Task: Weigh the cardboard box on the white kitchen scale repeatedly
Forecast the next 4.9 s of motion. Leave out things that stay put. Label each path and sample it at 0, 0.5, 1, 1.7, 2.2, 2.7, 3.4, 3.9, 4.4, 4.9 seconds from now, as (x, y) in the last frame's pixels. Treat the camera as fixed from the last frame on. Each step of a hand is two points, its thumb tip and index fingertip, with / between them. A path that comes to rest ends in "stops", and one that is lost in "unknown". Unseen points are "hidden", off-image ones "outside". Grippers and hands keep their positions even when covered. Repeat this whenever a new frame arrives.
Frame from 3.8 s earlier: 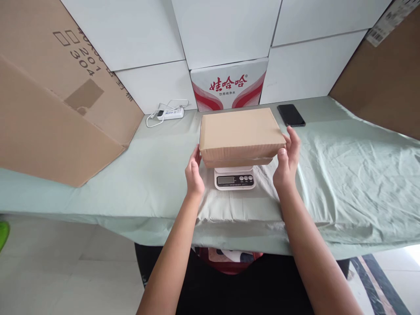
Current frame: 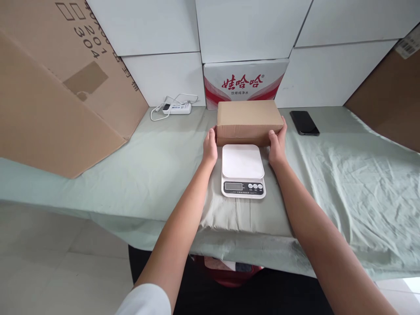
small brown cardboard box: (248, 122) (249, 122) (249, 122) (248, 122) (250, 122) (255, 140) (253, 144) (254, 143) (253, 110) (247, 120)
right hand: (269, 132)/(277, 117) (269, 132)/(278, 116) (270, 131)/(275, 117) (270, 131)/(275, 116) (271, 130)/(277, 114) (285, 158)/(302, 129) (284, 162)/(295, 137) (292, 161)/(298, 135) (290, 128)/(297, 101) (271, 129)/(279, 112)

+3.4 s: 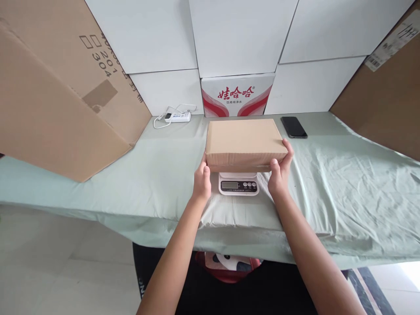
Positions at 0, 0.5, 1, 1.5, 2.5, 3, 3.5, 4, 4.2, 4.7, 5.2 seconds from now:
small brown cardboard box: (244, 146) (245, 145) (243, 118) (240, 126) (241, 126) (243, 122) (247, 146) (246, 147) (246, 146) (250, 126) (237, 125)
left hand: (205, 164)/(214, 151) (205, 164)/(209, 148) (203, 130)/(213, 123) (210, 130)/(216, 128) (212, 132)/(218, 130) (209, 136)/(213, 127) (206, 169)/(212, 152) (206, 169)/(212, 152) (203, 170)/(207, 151) (200, 149)/(210, 134) (206, 134)/(212, 128)
right hand: (271, 161)/(280, 139) (277, 159)/(283, 138) (274, 132)/(280, 109) (261, 133)/(268, 118) (259, 134)/(265, 121) (264, 136)/(277, 112) (269, 165)/(285, 140) (269, 167)/(284, 142) (272, 167)/(288, 141) (282, 148)/(293, 120) (258, 136)/(267, 120)

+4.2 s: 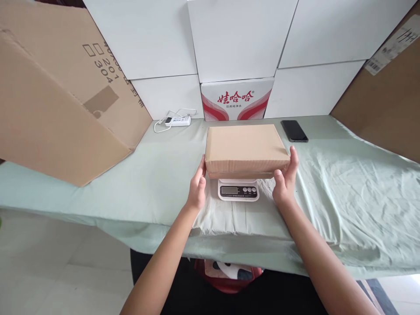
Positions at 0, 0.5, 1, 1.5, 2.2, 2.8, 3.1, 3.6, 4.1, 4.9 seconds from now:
small brown cardboard box: (245, 151) (249, 131) (237, 129) (237, 132) (237, 132) (240, 127) (240, 138) (242, 149) stops
left hand: (201, 175)/(207, 155) (198, 155)/(209, 139) (205, 139)/(212, 132) (208, 138)/(213, 135) (204, 138)/(209, 136) (210, 141)/(212, 130) (202, 160)/(207, 146) (203, 172)/(208, 156) stops
right hand: (273, 172)/(288, 146) (282, 154)/(293, 125) (258, 141)/(267, 124) (256, 139)/(263, 125) (259, 141)/(266, 127) (256, 141)/(273, 120) (263, 163)/(283, 136) (266, 169)/(279, 147) stops

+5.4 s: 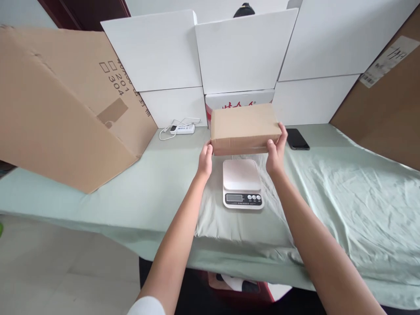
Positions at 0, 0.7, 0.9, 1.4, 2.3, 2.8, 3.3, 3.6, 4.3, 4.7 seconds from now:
small brown cardboard box: (245, 129) (241, 141) (242, 140) (241, 140) (248, 160) (248, 160) (246, 129) (242, 140) stops
left hand: (209, 144)/(215, 140) (214, 147)/(217, 146) (214, 146)/(216, 145) (215, 145)/(217, 142) (210, 181)/(216, 166) (207, 181)/(210, 164) (207, 144)/(213, 136) (213, 149)/(216, 145) stops
right hand: (267, 144)/(277, 125) (259, 147)/(266, 135) (259, 146)/(267, 135) (259, 146)/(266, 133) (274, 179)/(281, 155) (278, 179)/(286, 155) (274, 144)/(283, 120) (261, 149)/(268, 133) stops

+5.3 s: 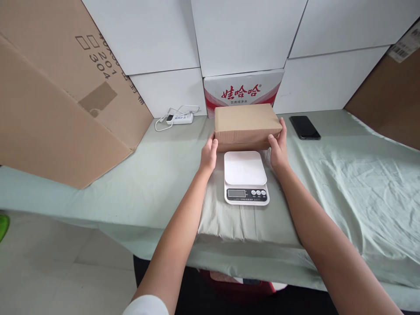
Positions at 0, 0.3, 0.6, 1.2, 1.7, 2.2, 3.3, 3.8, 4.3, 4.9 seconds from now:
small brown cardboard box: (247, 128) (249, 121) (250, 141) (254, 151) (254, 151) (253, 136) (244, 129) (244, 129) (247, 123) (254, 150)
left hand: (216, 136)/(218, 131) (213, 140)/(216, 129) (206, 169)/(212, 152) (215, 175)/(216, 156) (213, 174)/(215, 156) (201, 157)/(209, 146) (218, 144)/(218, 131) (218, 142)/(215, 130) (221, 144)/(218, 130) (216, 173)/(216, 156)
right hand: (268, 137)/(278, 118) (274, 139)/(288, 112) (277, 170)/(293, 136) (283, 171)/(294, 146) (291, 171)/(299, 145) (298, 159)/(302, 129) (265, 135)/(273, 118) (266, 134)/(274, 120) (265, 138)/(279, 116) (282, 168)/(296, 143)

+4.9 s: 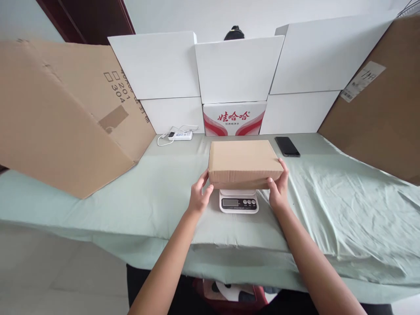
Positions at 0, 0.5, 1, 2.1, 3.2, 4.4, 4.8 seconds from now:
small brown cardboard box: (243, 164) (244, 166) (244, 165) (244, 165) (239, 146) (238, 147) (238, 143)
left hand: (212, 184)/(212, 169) (212, 185)/(212, 170) (212, 184)/(211, 170) (212, 183)/(214, 172) (216, 150)/(217, 147) (212, 150)/(215, 148) (212, 150)/(216, 146)
right hand: (266, 179)/(277, 160) (267, 180)/(276, 161) (269, 181)/(275, 161) (271, 180)/(275, 160) (254, 153)/(264, 138) (253, 155)/(260, 143) (252, 155)/(263, 139)

